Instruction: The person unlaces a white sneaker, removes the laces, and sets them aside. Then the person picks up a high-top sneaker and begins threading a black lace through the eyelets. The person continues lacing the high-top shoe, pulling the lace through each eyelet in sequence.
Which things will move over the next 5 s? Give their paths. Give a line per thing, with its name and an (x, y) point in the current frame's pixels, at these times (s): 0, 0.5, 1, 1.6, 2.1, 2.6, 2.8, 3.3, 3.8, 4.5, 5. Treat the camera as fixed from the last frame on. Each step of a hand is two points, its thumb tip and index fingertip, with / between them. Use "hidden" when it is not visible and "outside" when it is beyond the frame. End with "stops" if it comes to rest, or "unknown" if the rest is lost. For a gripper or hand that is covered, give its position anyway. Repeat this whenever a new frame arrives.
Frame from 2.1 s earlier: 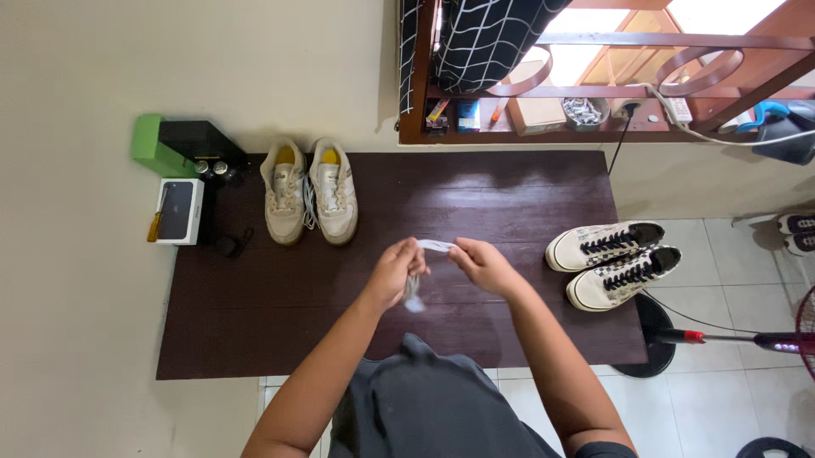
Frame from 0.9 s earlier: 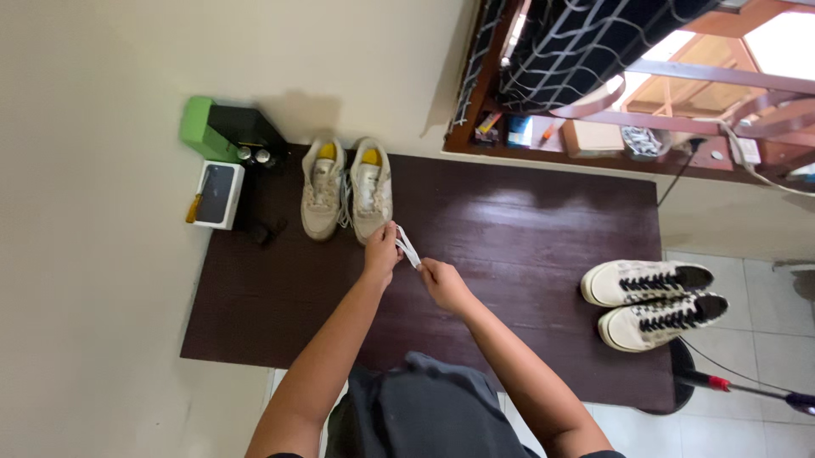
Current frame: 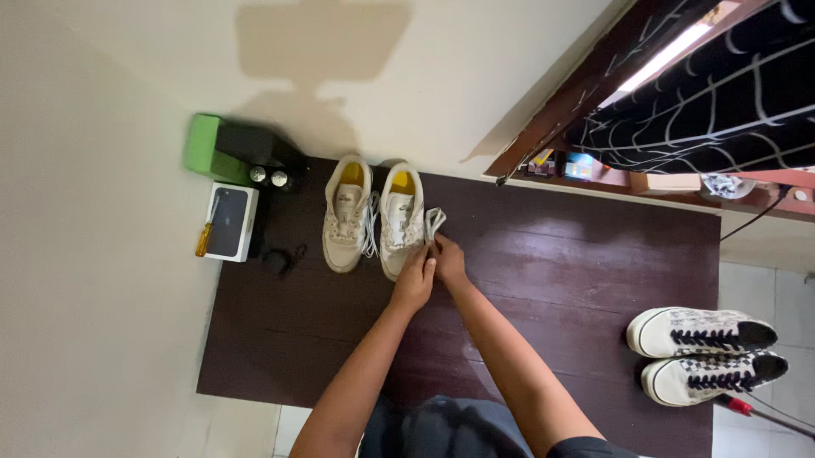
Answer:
white shoelace: (433, 232) (434, 219) (445, 215) stops
black-and-white checkered sneaker: (698, 332) (698, 332) (698, 332) (698, 332) (698, 332) (531, 220) (539, 242) (525, 292) (530, 304) (537, 319) (503, 315)
black shoelace: (705, 338) (705, 338) (705, 338) (705, 338) (705, 338) (526, 221) (537, 243) (524, 298) (532, 309) (538, 321) (505, 319)
left hand: (432, 258)/(427, 242) (435, 263)/(426, 248) (436, 272)/(437, 264) (446, 260)/(446, 253) (435, 243)/(434, 235) (432, 246)/(432, 236) (433, 252)/(432, 237) (459, 295)/(465, 262) (462, 302)/(465, 267) (447, 293)/(454, 278) (443, 304)/(452, 275)
right hand: (431, 242)/(431, 235) (435, 241)/(439, 224) (459, 260)/(456, 251) (479, 256)/(475, 247) (467, 242)/(469, 231) (470, 218)/(477, 207) (465, 245)/(467, 232) (469, 290)/(464, 275) (475, 292)/(470, 274) (475, 298)/(466, 288) (469, 299)/(470, 296)

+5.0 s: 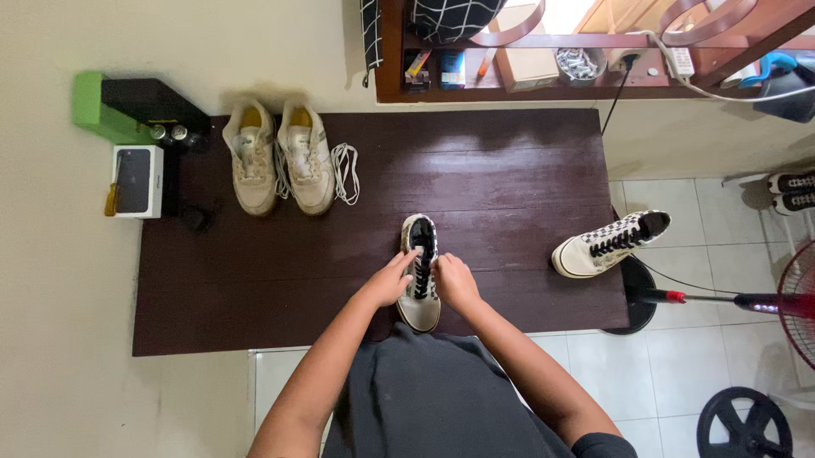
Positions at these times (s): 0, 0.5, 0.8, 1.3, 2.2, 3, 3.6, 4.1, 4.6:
black-and-white checkered sneaker: (419, 272) (421, 274) (420, 274) (419, 260) (417, 243) stops
black shoelace: (422, 276) (422, 276) (421, 277) (420, 263) (419, 244) stops
left hand: (409, 278)/(416, 248) (413, 279)/(419, 248) (412, 282)/(415, 249) (413, 251)/(409, 242) (413, 261)/(409, 221) stops
right hand: (435, 271)/(436, 268) (429, 262)/(442, 261) (433, 263)/(440, 260) (432, 247)/(436, 250) (426, 225)/(435, 226) (444, 232)/(445, 228) (444, 239)/(449, 238) (443, 237)/(447, 229) (436, 235)/(440, 235)

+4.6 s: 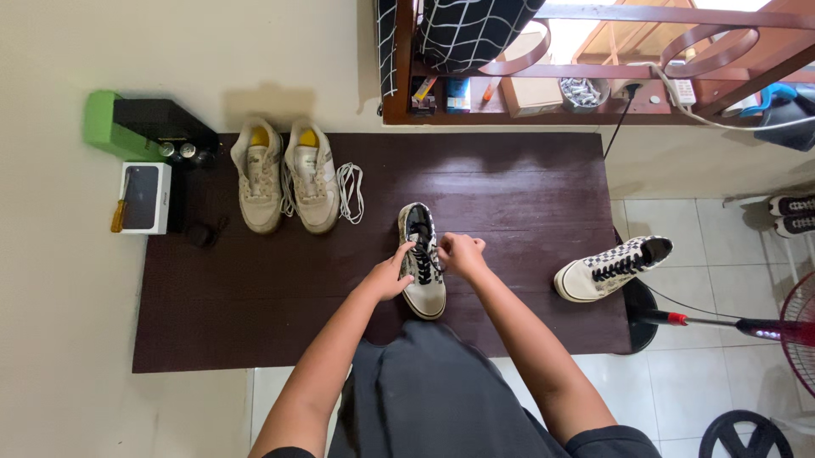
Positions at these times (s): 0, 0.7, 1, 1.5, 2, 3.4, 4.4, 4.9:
left hand: (411, 280)/(412, 241) (412, 279)/(413, 241) (413, 279)/(413, 241) (411, 276)/(412, 240) (415, 247)/(411, 253) (407, 252)/(400, 256) (401, 261)/(397, 271) (413, 246)/(407, 244)
right hand: (439, 250)/(442, 250) (442, 253)/(449, 245) (433, 250)/(437, 248) (473, 241)/(480, 228) (434, 258)/(429, 235) (433, 270)/(430, 236) stops

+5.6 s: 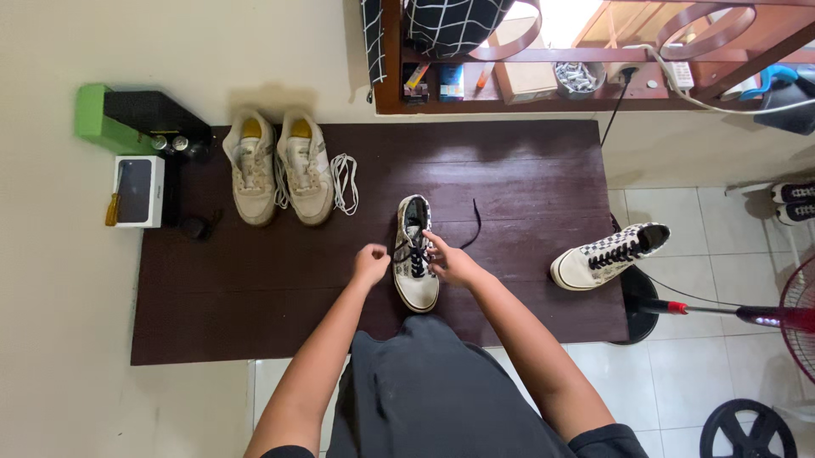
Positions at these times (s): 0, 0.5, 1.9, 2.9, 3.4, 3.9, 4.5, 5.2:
left hand: (389, 252)/(386, 249) (407, 241)/(402, 242) (380, 264)/(374, 267) (430, 242)/(425, 232) (370, 208)/(361, 215) (399, 225)/(396, 217) (409, 251)/(417, 236) (404, 255)/(417, 237)
right hand: (433, 268)/(426, 231) (433, 267)/(428, 230) (432, 267)/(425, 232) (432, 224)/(430, 201) (418, 263)/(404, 258) (424, 213)/(423, 203) (428, 244)/(440, 243) (439, 236)/(434, 216)

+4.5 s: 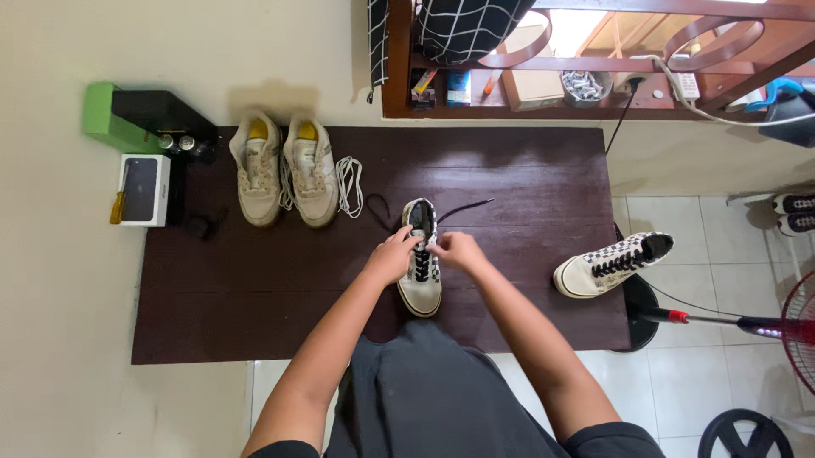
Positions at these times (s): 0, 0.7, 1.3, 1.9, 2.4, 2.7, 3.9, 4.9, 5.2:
right hand: (429, 247)/(442, 246) (442, 239)/(437, 219) (432, 250)/(437, 256) (431, 244)/(443, 243) (443, 253)/(444, 253) (446, 254)/(446, 256) (438, 251)/(444, 247) (446, 255)/(452, 250) (434, 250)/(438, 250)

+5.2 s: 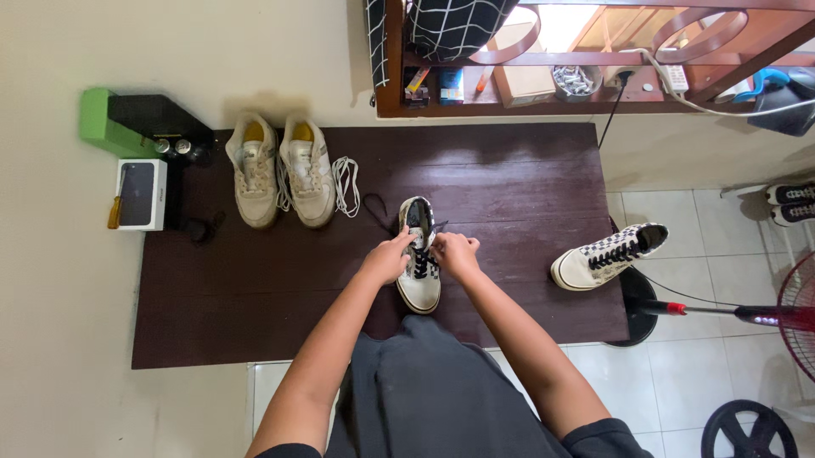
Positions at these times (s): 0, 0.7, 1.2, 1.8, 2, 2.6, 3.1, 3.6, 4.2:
left hand: (407, 259)/(414, 236) (406, 258)/(413, 233) (406, 257)/(413, 233) (405, 258)/(412, 233) (405, 258)/(412, 234) (412, 245)/(407, 249) (413, 248)/(412, 258) stops
right hand: (431, 249)/(435, 249) (439, 257)/(444, 246) (442, 254)/(447, 256) (440, 254)/(445, 244) (432, 251)/(434, 247) (442, 249)/(436, 232) (432, 256)/(409, 248) (410, 253)/(406, 242) (417, 244)/(414, 240)

